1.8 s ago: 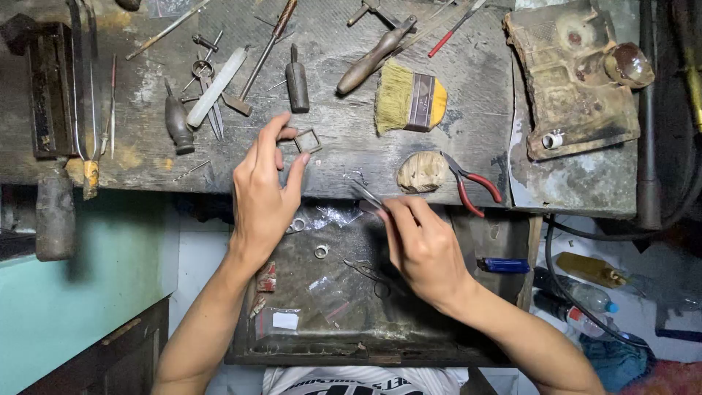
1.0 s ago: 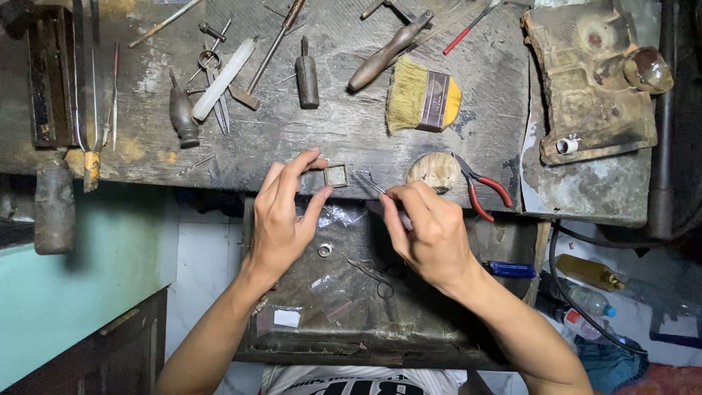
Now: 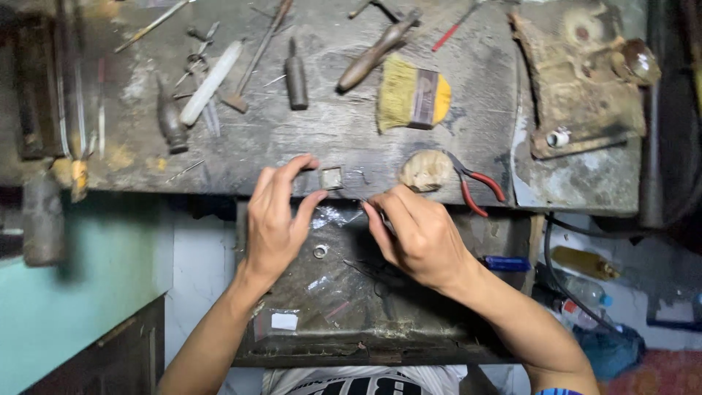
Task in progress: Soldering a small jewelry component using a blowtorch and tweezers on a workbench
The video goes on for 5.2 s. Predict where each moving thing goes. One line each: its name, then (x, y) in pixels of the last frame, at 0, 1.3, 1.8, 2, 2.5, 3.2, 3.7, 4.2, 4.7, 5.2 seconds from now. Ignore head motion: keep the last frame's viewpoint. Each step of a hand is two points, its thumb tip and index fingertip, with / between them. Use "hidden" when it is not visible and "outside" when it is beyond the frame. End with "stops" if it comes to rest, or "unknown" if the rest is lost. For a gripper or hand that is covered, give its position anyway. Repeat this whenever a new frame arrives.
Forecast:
metal tweezers: (371, 205) (582, 170) (582, 188) (486, 171) (459, 135) stops
black rubber gas hose: (559, 287) (559, 287) (559, 287) (559, 287) (559, 287) (559, 287) (559, 287) (559, 287) outside outside
wooden workbench drawer: (378, 287) (378, 287) (378, 287) (378, 287) (378, 287) (383, 265) (386, 259) (389, 234) (388, 243) (388, 243)
left hand: (325, 189)/(311, 157) (333, 187)/(311, 163) (334, 187)/(310, 163) (335, 188)/(309, 163) (386, 373)/(405, 340) (399, 359)/(417, 349) (390, 348)/(420, 349) (372, 315)/(422, 314) (434, 348)/(462, 310) (638, 347)/(654, 317)
right hand: (368, 207)/(370, 206) (595, 168)/(598, 177) (593, 183)/(596, 183) (499, 178)/(506, 164) outside outside (564, 325)/(566, 323) (491, 321)/(495, 316) (639, 300)/(645, 301) (648, 275)/(639, 279)

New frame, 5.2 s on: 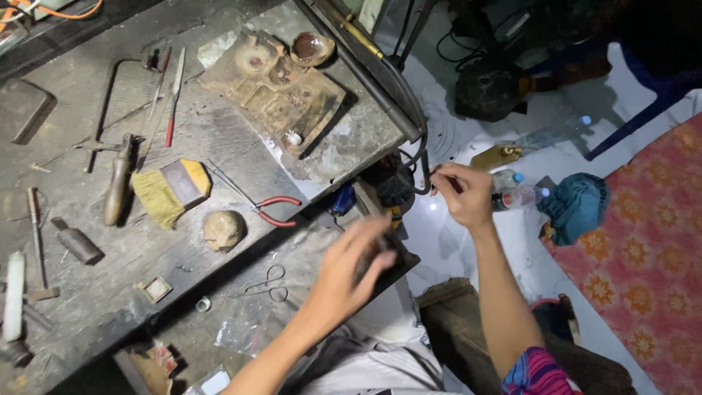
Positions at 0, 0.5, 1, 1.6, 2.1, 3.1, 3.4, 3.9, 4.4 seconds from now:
brass blowtorch: (353, 30) (353, 30) (376, 36) (522, 130) (540, 147) (553, 146) (547, 131) (474, 155) (459, 145)
black rubber gas hose: (422, 189) (425, 194) (424, 200) (438, 214) (435, 212) (439, 210) (435, 210) (398, 197) (395, 191)
left hand: (393, 254)/(392, 224) (434, 209)/(429, 203) (432, 213)/(428, 201) (455, 226)/(441, 199) (459, 220)/(457, 213) (458, 218)/(450, 215) (454, 212)/(446, 219) (467, 211)/(466, 218) (448, 195)/(461, 189)
right hand: (432, 175)/(432, 181) (372, 54)/(403, 56) (390, 60)/(410, 69) (472, 180)/(484, 163) (471, 188)/(490, 171) (476, 184)/(494, 159) (529, 132)/(513, 160) (516, 226)/(477, 228) (387, 311)/(387, 314)

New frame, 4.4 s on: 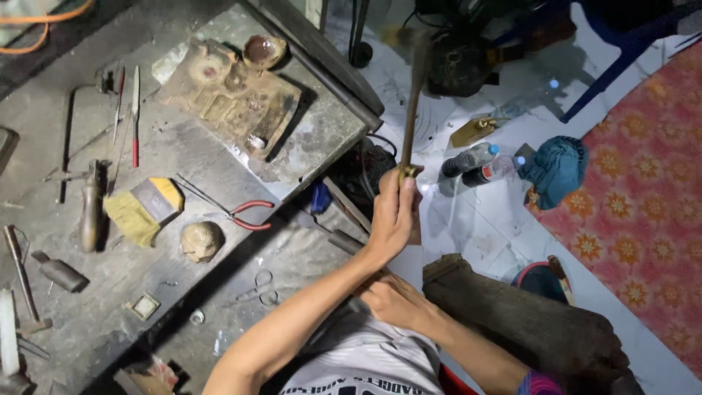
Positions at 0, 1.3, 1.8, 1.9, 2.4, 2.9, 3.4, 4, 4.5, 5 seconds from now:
brass blowtorch: (410, 132) (383, 141) (362, 153) (349, 156) (358, 199) (360, 199) (360, 199) (340, 199) (332, 197) (325, 194)
black rubber gas hose: (365, 181) hidden hidden hidden hidden hidden hidden hidden (341, 177) hidden
blue lighter: (319, 199) hidden hidden (401, 282) (400, 152) (325, 154) (322, 144) (327, 232) (330, 248) (330, 248)
wooden workbench drawer: (250, 291) (268, 310) (264, 319) stops
left hand: (407, 180)/(421, 172) (382, 192)/(373, 171) (375, 213)/(366, 193) (369, 219)/(366, 198) (389, 243)/(380, 236) (390, 246)/(379, 238) (389, 245)/(380, 235) (377, 241)/(369, 230) (373, 238)/(367, 227) (370, 235)/(360, 226)
right hand: (373, 296)/(373, 299) (376, 321)/(373, 311) (368, 295)/(365, 296) (389, 288)/(394, 277) (386, 168)/(378, 140) (305, 167)/(312, 154) (305, 145)/(315, 149) (327, 236)/(319, 221) (367, 182)/(366, 149) (368, 138)/(360, 127)

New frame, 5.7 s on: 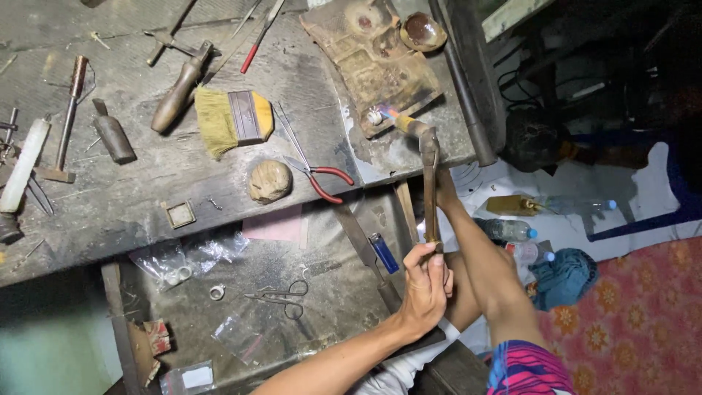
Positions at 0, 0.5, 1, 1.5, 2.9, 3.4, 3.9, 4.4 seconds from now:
brass blowtorch: (430, 200) (429, 203) (428, 200) (430, 205) (454, 189) stops
left hand: (438, 261)/(436, 251) (438, 266)/(437, 254) (439, 266)/(436, 253) (439, 265)/(438, 252) (306, 296)/(307, 265) (295, 280)/(306, 262) (290, 277)/(305, 262) (286, 277)/(303, 263)
right hand: (430, 175)/(430, 168) (428, 177)/(426, 173) (438, 169)/(430, 170) (426, 196)/(434, 178) (473, 238)/(478, 230) (476, 233)/(482, 228) stops

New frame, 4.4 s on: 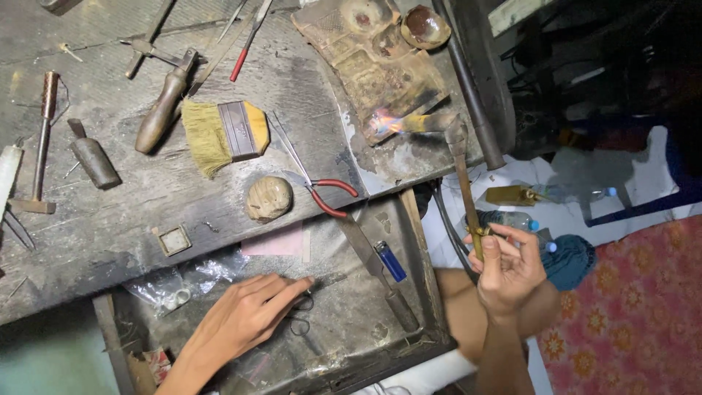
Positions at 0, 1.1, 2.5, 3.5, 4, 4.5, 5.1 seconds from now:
brass blowtorch: (466, 192) (470, 192) (465, 194) (457, 204) (450, 204) (436, 206) (443, 215)
black rubber gas hose: (450, 233) (452, 235) (452, 235) (442, 230) (438, 225) hidden hidden
left hand: (290, 296)/(307, 281) (301, 308)/(274, 320) (299, 307)/(273, 318) (298, 311)/(272, 321) (297, 313)/(271, 322) (300, 313)/(277, 318) (432, 323)/(433, 293)
right hand: (489, 236)/(494, 232) (492, 234)/(496, 230) (485, 240)/(491, 234) (477, 249)/(481, 242) (470, 249)/(475, 243) (453, 254)/(461, 249) (454, 267)/(472, 247)

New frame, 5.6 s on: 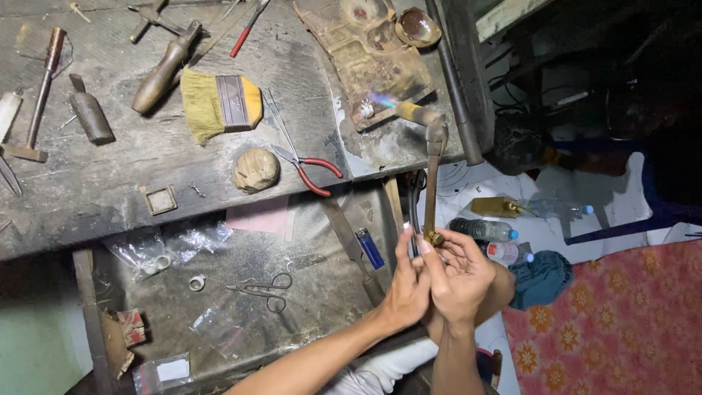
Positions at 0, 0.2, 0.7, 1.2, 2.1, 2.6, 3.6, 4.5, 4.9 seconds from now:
brass blowtorch: (431, 192) (427, 191) (416, 193) (419, 194) (423, 190) (418, 192) (421, 194) (421, 194) (434, 187)
left hand: (432, 269)/(411, 230) (438, 263)/(411, 230) (438, 267)/(419, 237) (426, 254)/(426, 236) (427, 253)/(428, 235) (424, 253)/(424, 235) (424, 255)/(424, 235) (436, 268)/(412, 239) (431, 286)/(412, 244)
right hand: (425, 244)/(437, 231) (420, 246)/(431, 232) (420, 250)/(426, 232) (432, 193)/(439, 194) (415, 197)/(423, 189) (419, 226)/(429, 220) (411, 197)/(422, 193) (416, 248)/(414, 233) (430, 238)/(427, 233)

